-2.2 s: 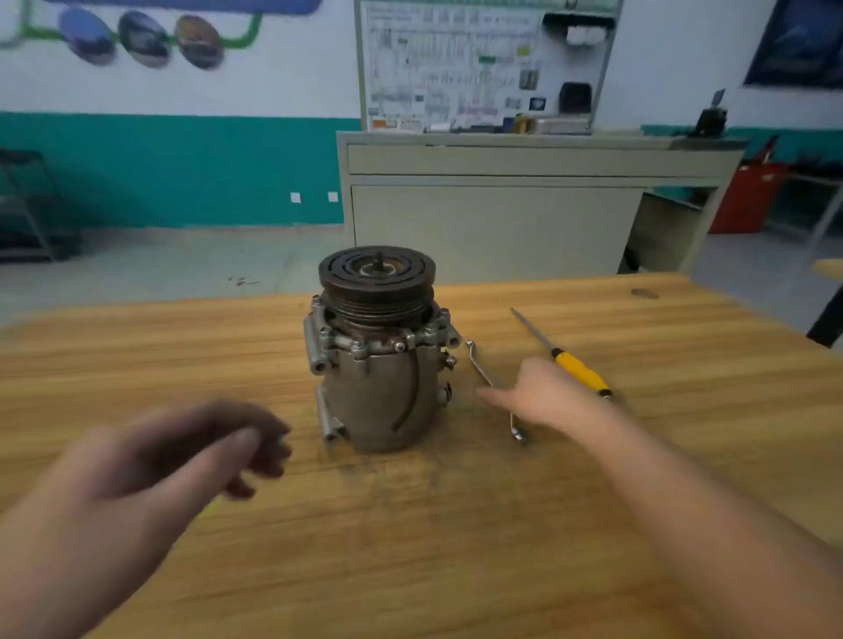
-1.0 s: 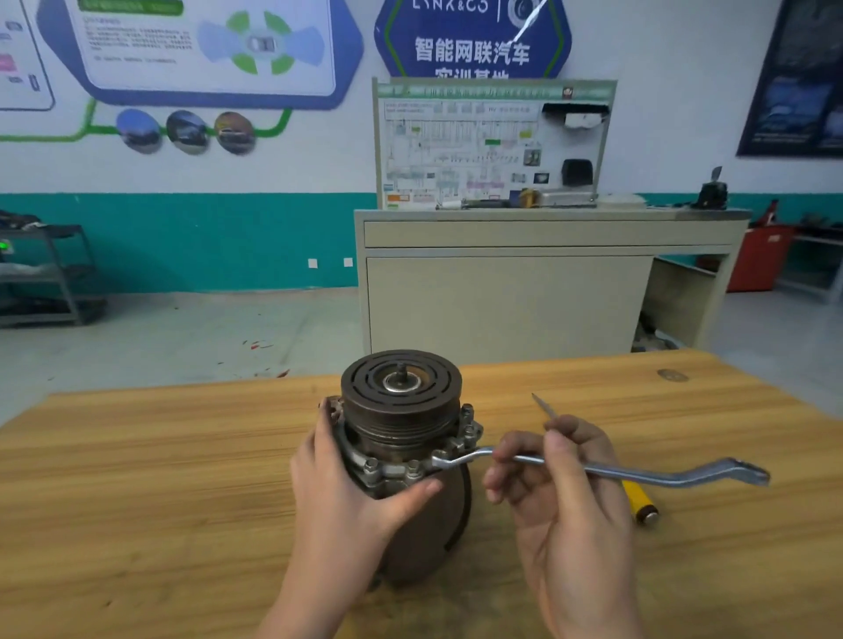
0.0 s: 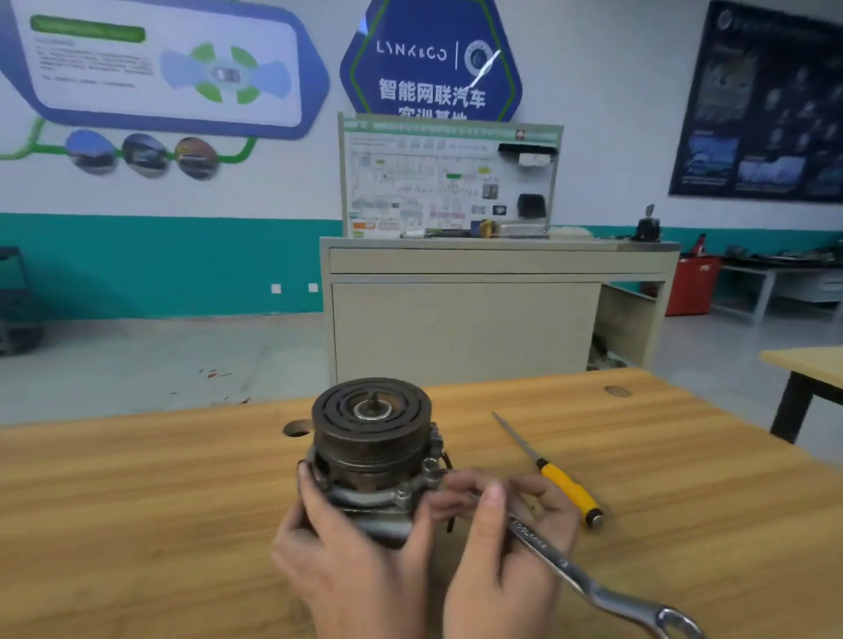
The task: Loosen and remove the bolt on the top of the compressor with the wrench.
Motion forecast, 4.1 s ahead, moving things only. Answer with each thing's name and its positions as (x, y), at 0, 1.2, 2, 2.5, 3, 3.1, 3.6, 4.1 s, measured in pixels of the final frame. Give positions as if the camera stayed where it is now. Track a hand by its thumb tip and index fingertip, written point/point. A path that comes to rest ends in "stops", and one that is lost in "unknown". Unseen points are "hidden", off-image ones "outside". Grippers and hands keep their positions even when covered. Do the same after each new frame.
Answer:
silver offset ring wrench: (547, 551) (580, 436) (497, 421) (572, 484) (486, 417) (512, 401) (525, 531) (499, 404)
left hand: (440, 495)/(315, 456) (425, 509)/(295, 428) (422, 501)/(311, 432) (428, 505)/(316, 436) (432, 500)/(316, 432) (433, 495)/(310, 427) (421, 505)/(316, 433) (424, 514)/(311, 426)
right hand: (489, 483)/(502, 481) (559, 407)/(541, 418) (503, 400)/(492, 403) (517, 452)/(489, 454) (499, 393)/(484, 403) (519, 379)/(502, 392) (467, 483)/(447, 476) (503, 386)/(488, 396)

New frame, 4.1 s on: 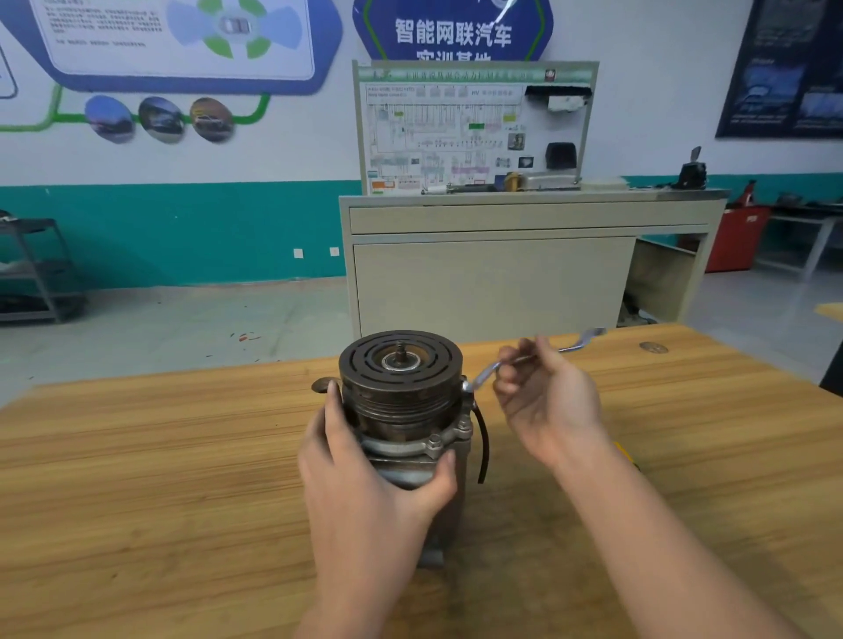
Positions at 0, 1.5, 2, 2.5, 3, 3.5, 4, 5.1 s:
silver offset ring wrench: (533, 356) (541, 403) (515, 398) (538, 416) (540, 413) (535, 416) (529, 425) (529, 430)
small steel bolt: (464, 427) (452, 425) (444, 419) (447, 423) (447, 426) (446, 419) (445, 418) (442, 413)
left hand: (456, 465)/(338, 379) (445, 469)/(339, 371) (439, 473)/(333, 369) (438, 470)/(333, 369) (438, 473)/(337, 369) (436, 470)/(335, 369) (437, 462)/(333, 370) (437, 460)/(423, 427)
right hand: (537, 338)/(522, 347) (440, 430)/(456, 420) (430, 433)/(445, 424) (442, 417)/(448, 412) (447, 410)/(452, 416) (445, 421)/(456, 423) (435, 427)/(447, 425) (438, 423)/(446, 416)

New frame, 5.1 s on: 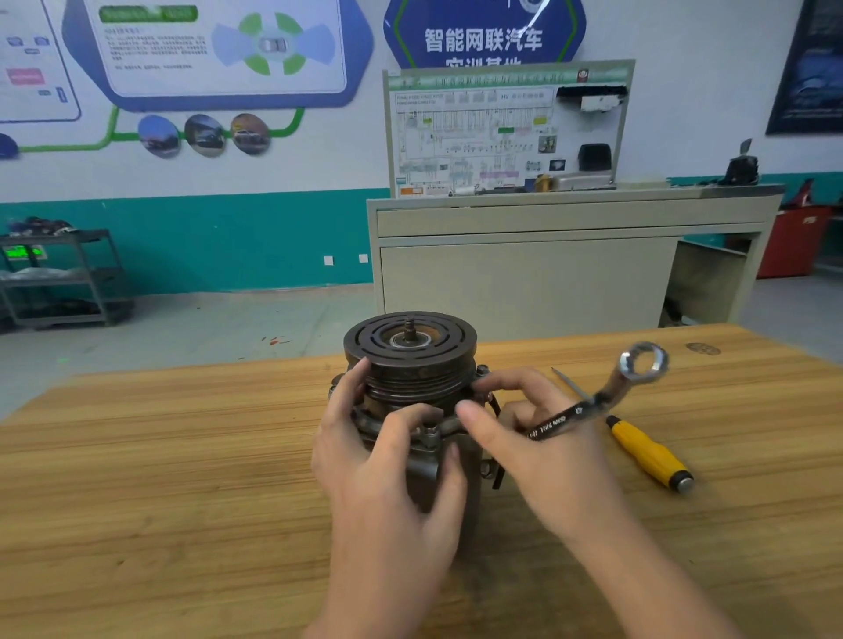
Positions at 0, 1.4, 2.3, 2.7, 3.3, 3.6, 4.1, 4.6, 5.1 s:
silver offset ring wrench: (564, 420) (649, 460) (583, 527) (608, 355) (639, 497) (618, 505) (635, 423) (597, 318) (614, 472)
metal compressor with pulley: (412, 432) (412, 436) (380, 433) (400, 435) (411, 441) (406, 446) (408, 440) (400, 417) (398, 422)
small steel bolt: (465, 407) hidden (218, 504) stops
small steel bolt: hidden (430, 429) (430, 429) (430, 429) (496, 394) (491, 390) (492, 385) (482, 399) (483, 393)
left hand: (456, 450)/(442, 413) (253, 464)/(254, 477) (389, 403)/(368, 345) (454, 548)/(385, 411) (498, 451)/(337, 386) (498, 441)/(337, 391) (491, 440)/(353, 386) (458, 458)/(335, 359) (457, 463)/(338, 370)
right hand: (458, 411)/(467, 402) (535, 383)/(516, 385) (568, 381)/(472, 405) (590, 300)/(567, 333) (544, 376)/(518, 383) (535, 380)/(507, 387) (609, 337)/(547, 359) (596, 303)/(577, 313) (545, 413)/(528, 408)

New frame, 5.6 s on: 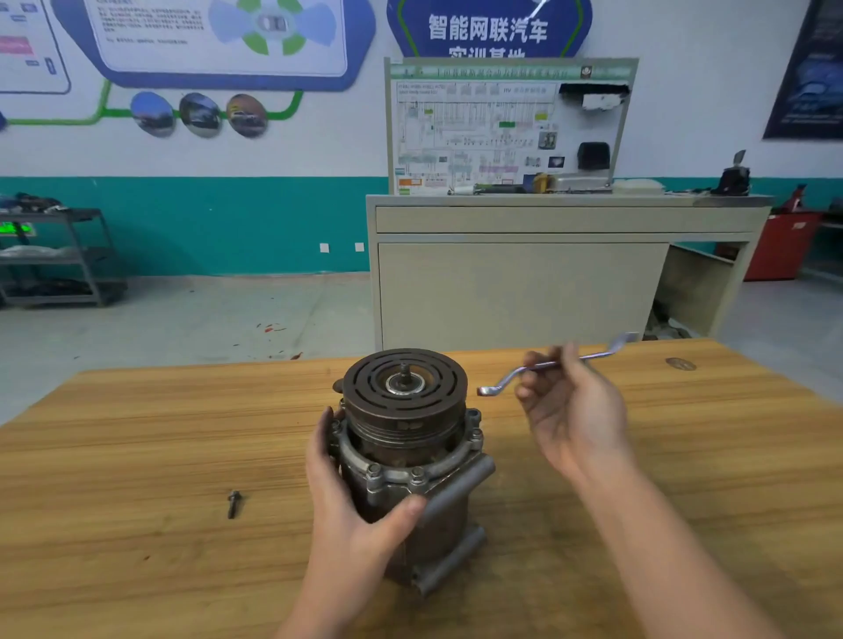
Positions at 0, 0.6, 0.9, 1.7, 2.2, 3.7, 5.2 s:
silver offset ring wrench: (553, 364) (576, 534) (533, 386) (582, 522) (551, 345) (604, 474) (485, 546)
right hand: (564, 345)/(547, 355) (522, 469)/(505, 464) (536, 367)/(525, 370) (526, 466)/(519, 464) (558, 329)/(546, 341) (541, 432)/(522, 425) (457, 474)/(463, 461)

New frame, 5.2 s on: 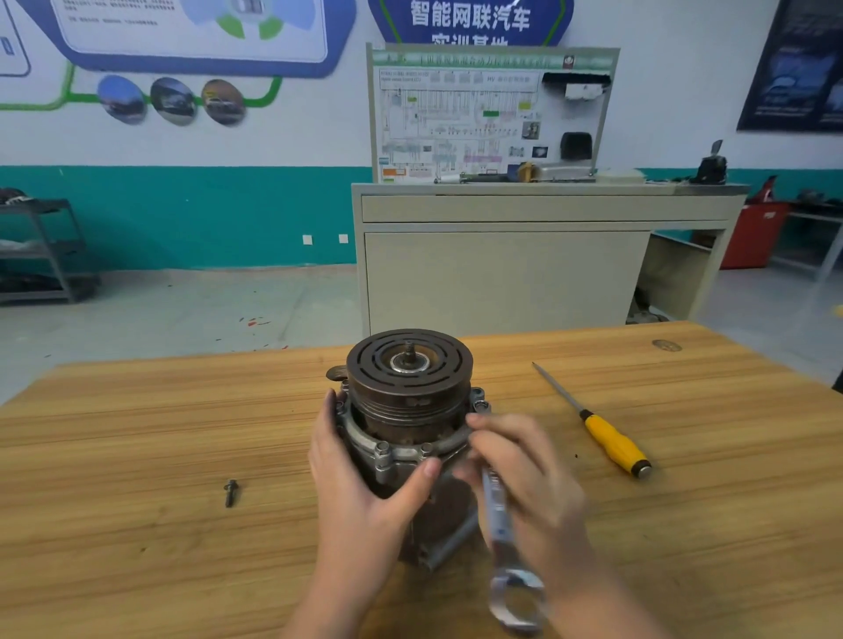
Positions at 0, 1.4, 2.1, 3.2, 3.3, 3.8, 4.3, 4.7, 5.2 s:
silver offset ring wrench: (498, 516) (528, 400) (548, 405) stops
left hand: (442, 469)/(339, 385) (449, 467)/(342, 386) (447, 467)/(341, 384) (443, 467)/(346, 386) (446, 466)/(345, 384) (442, 469)/(345, 387) (449, 468)/(341, 384) (421, 451)/(344, 380) (204, 420)/(285, 363)
right hand: (467, 448)/(472, 436) (476, 412)/(475, 398) (478, 408)/(471, 396) (481, 411)/(472, 404) (484, 399)/(470, 399) (481, 401)/(470, 395) (484, 407)/(472, 397) (485, 400)/(473, 399) (495, 406)/(472, 399)

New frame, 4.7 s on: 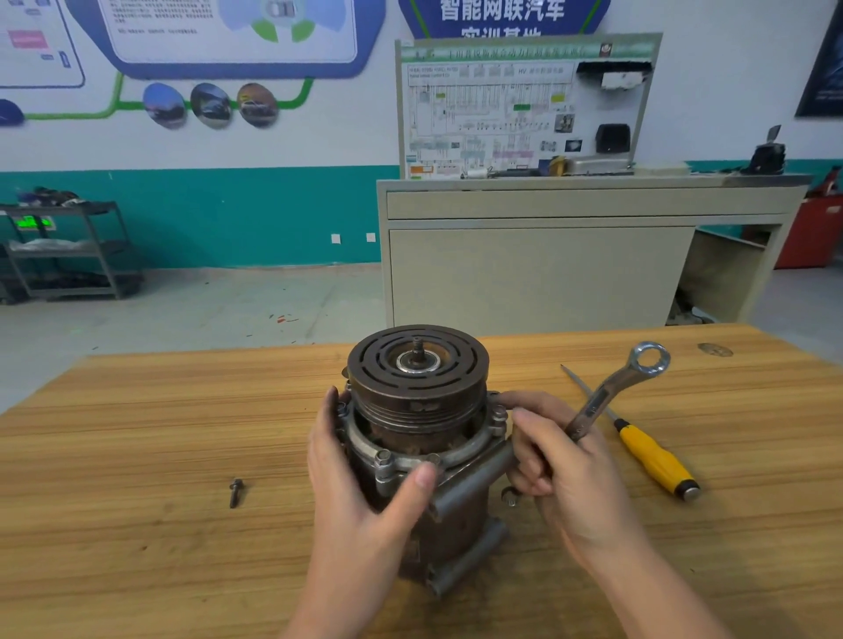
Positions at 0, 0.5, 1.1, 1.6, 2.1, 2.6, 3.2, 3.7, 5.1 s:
silver offset ring wrench: (584, 422) (581, 420) (577, 415) (572, 398) (612, 336) (673, 390) (661, 538) (665, 572) (640, 482)
metal compressor with pulley: (424, 456) (419, 458) (421, 462) (415, 463) (420, 457) (405, 461) (405, 461) (397, 472) (397, 466)
small steel bolt: (501, 415) (494, 417) (493, 414) (492, 401) (526, 326) (185, 432) hidden hidden (94, 585)
left hand: (427, 462)/(346, 379) (199, 417)/(285, 358) (364, 429)/(346, 397) (342, 446)/(335, 423) (523, 379)/(517, 328) (195, 410)/(194, 426) (272, 435)/(250, 370) (406, 478)/(385, 371) (417, 470)/(313, 363)
right hand: (503, 406)/(490, 404) (514, 413)/(489, 404) (491, 417)/(494, 407) (492, 400)/(488, 386) (527, 322)/(503, 349) (639, 359)/(611, 369) (602, 456)/(550, 448) (595, 462)/(577, 451) (599, 372)/(532, 418)

